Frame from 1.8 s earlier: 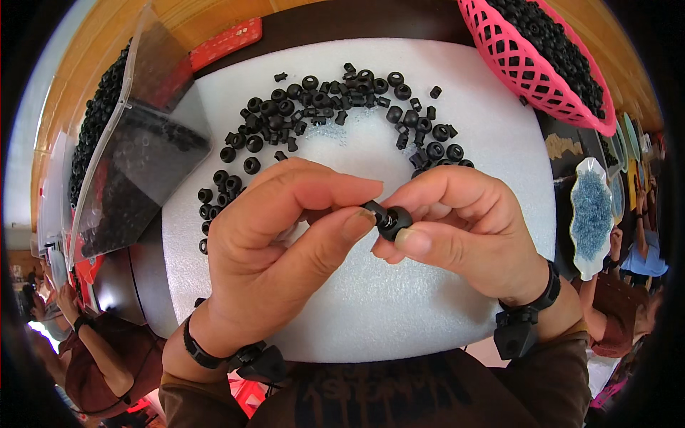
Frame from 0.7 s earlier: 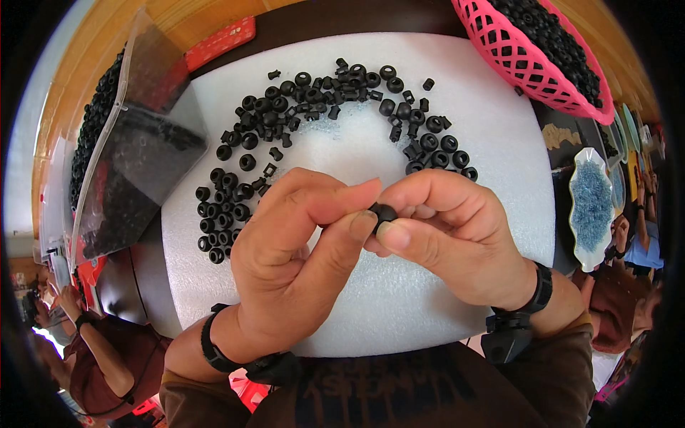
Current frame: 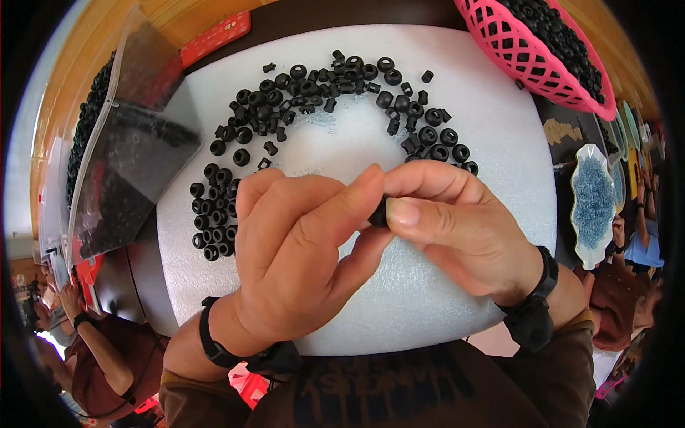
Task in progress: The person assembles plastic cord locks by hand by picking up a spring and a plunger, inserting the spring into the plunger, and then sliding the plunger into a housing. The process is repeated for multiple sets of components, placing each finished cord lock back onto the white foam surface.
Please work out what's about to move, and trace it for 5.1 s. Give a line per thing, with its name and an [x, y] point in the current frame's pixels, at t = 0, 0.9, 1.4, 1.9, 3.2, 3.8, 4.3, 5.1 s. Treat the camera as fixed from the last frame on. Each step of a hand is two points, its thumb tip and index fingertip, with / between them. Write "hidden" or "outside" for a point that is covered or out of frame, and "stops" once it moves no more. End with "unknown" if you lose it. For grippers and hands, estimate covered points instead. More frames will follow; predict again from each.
round black cord lock housing: [380, 213] [387, 243] [381, 241] [375, 256] [385, 276] [379, 270] [369, 265] [586, 15]
left hand: [350, 223]/[375, 168] [363, 236]/[378, 206] [376, 243]/[356, 205] [358, 256]/[321, 266] [369, 265]/[325, 269] [380, 277]/[337, 264] [366, 249]/[343, 267] [325, 196]/[313, 246]
right hand: [407, 209]/[376, 191] [406, 221]/[368, 224] [404, 236]/[377, 235] [385, 270]/[372, 260] [399, 256]/[373, 274] [394, 255]/[378, 272] [380, 236]/[354, 262] [591, 12]/outside

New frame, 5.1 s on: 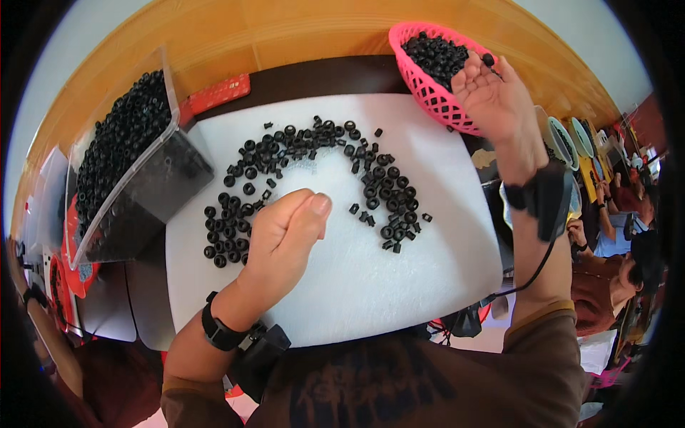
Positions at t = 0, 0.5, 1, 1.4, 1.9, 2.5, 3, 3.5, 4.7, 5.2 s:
round black cord lock housing: [372, 203] [372, 203] [372, 203] [349, 199] [336, 203] [366, 154] [372, 147] [363, 155] [362, 179] [371, 155]
left hand: [316, 197]/[307, 235] [304, 172]/[299, 197] [358, 213]/[354, 196] [340, 212]/[334, 198] [327, 203]/[329, 217] [292, 174]/[291, 179] [313, 177]/[302, 173] [318, 169]/[308, 168] [342, 199]/[358, 163] [328, 193]/[334, 182]
right hand: [493, 55]/[473, 52] [411, 114]/[392, 118] [415, 102]/[400, 109] [383, 140]/[362, 147] [349, 217]/[327, 199] [369, 160]/[364, 154] [381, 146]/[371, 143] [371, 161]/[359, 149] [373, 171]/[353, 171] [381, 146]/[355, 162]

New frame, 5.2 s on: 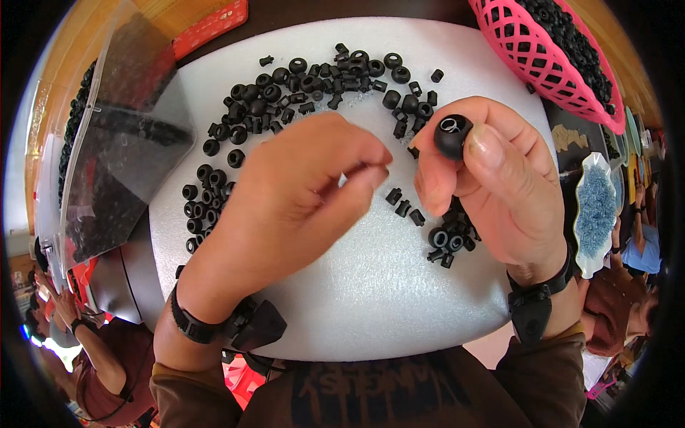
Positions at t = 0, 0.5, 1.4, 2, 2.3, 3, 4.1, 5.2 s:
round black cord lock housing: [453, 136] [441, 150] [418, 179] [415, 184] [416, 179] [416, 181] [411, 177] [401, 203]
small black plunger: [394, 196] [395, 183] [398, 168] [395, 164] [396, 163] [398, 173] [392, 167] hidden
small metal coil spring: [451, 126] [436, 140] [408, 172] [409, 178] [408, 173] [407, 177] hidden hidden
left hand: [359, 176]/[372, 160] [376, 195]/[382, 183] [360, 185]/[396, 147] [373, 181]/[391, 142] [367, 176]/[382, 141] [364, 188]/[384, 147] [366, 186]/[371, 152] [357, 202]/[388, 158]
right hand: [482, 126]/[416, 136] [472, 139]/[413, 147] [445, 184]/[395, 163] [441, 191]/[396, 176] [435, 193]/[399, 171] [424, 203]/[401, 175] [409, 206]/[408, 180] [419, 209]/[396, 213]

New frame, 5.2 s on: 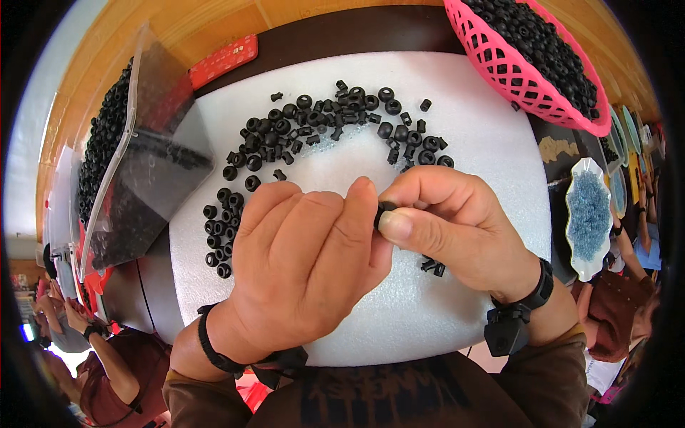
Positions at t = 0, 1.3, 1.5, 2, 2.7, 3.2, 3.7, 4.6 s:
round black cord lock housing: [384, 215] [377, 256] [378, 262] [377, 254] [385, 265] [415, 258] [421, 246] hidden
left hand: [352, 217]/[372, 180] [381, 254]/[335, 253] [381, 253]/[342, 251] [392, 265]/[327, 257] [395, 271]/[319, 252] [379, 282]/[354, 224] [406, 272]/[364, 235] [398, 234]/[368, 229]
right hand: [397, 218]/[382, 224] [392, 237]/[386, 259] [390, 235]/[388, 266] [389, 217]/[373, 273] [395, 256]/[386, 265] [409, 248]/[376, 237] [465, 200]/[380, 215] [413, 201]/[363, 192]

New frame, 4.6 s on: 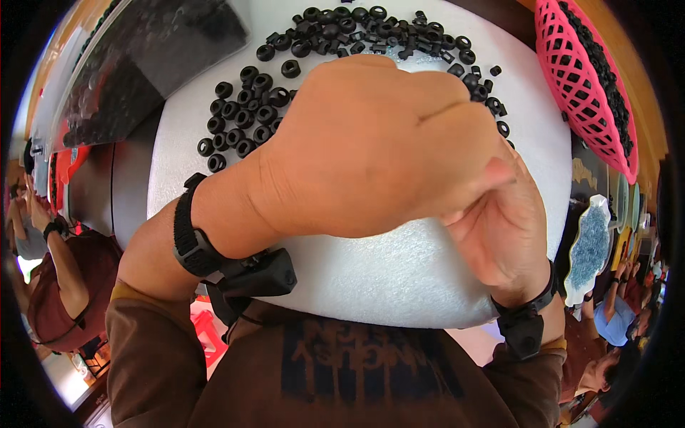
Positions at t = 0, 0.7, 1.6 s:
left hand: [463, 171]/[439, 151] [467, 102]/[437, 134] [447, 117]/[463, 107]
right hand: [496, 140]/[437, 113] [482, 113]/[440, 114] [485, 105]/[445, 119]

